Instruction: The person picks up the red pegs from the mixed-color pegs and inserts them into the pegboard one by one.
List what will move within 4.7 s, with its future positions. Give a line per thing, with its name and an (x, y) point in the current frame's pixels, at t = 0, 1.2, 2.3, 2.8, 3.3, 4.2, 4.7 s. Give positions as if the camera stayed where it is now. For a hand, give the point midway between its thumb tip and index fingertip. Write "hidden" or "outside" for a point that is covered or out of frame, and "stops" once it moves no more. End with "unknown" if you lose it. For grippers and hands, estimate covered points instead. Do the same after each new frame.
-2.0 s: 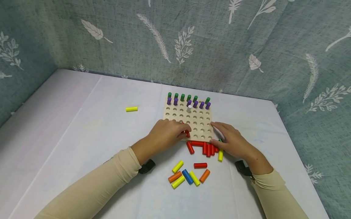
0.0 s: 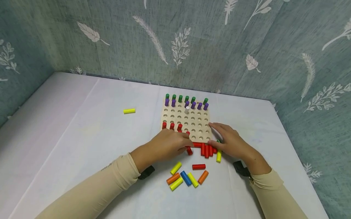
red peg: (189, 150) (188, 151) (185, 150) (187, 149) (190, 143) (198, 118) (193, 116)
left hand: (185, 149) (183, 153) (182, 155) (184, 153) (189, 147) (195, 120) (190, 118)

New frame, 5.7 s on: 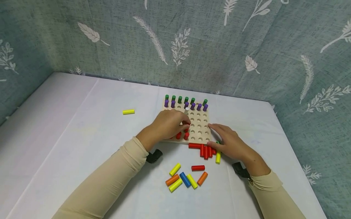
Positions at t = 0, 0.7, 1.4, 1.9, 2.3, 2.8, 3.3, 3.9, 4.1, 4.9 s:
left hand: (185, 127) (183, 126) (185, 125) (190, 130) (193, 139) (192, 142) stops

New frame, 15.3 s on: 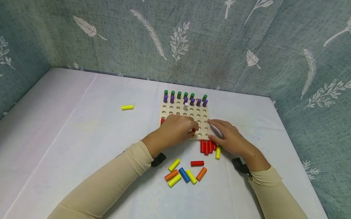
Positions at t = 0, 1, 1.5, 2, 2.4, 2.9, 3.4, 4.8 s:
red peg: (197, 164) (197, 164) (197, 164) (197, 164) (198, 165) (199, 163) (197, 159) (202, 114)
left hand: (191, 133) (198, 156) (195, 159) (195, 158) (197, 160) (196, 163) (195, 159) (200, 115)

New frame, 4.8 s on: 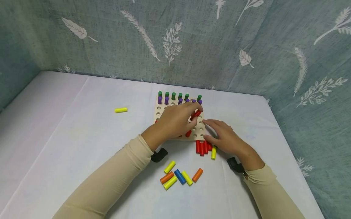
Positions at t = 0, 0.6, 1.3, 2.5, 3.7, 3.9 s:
red peg: (196, 114) (194, 116) (190, 119) (189, 124) hidden hidden
left hand: (194, 116) (193, 118) (189, 121) (186, 125) (193, 129) (194, 133)

